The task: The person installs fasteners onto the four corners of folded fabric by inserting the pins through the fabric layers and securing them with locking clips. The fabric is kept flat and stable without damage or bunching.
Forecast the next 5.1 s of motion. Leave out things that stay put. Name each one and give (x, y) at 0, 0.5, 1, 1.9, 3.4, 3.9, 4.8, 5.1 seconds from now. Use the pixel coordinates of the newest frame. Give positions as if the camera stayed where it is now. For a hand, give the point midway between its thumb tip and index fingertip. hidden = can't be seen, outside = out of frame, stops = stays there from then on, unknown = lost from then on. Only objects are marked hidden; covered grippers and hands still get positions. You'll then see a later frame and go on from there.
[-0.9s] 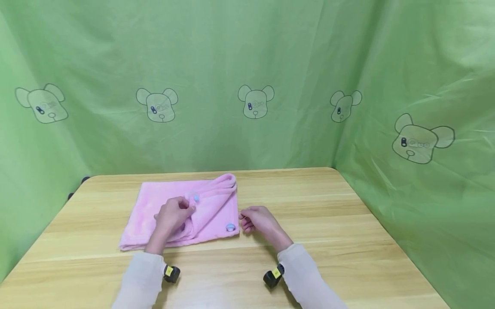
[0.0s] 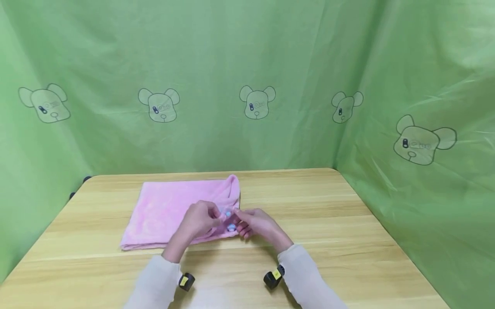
light blue round fastener base: (231, 227) (229, 223) (230, 220) (234, 217) hidden hidden (236, 228) hidden
left hand: (233, 221) (229, 211) (224, 214) (237, 215) (247, 221) (249, 218) (244, 220) (249, 221)

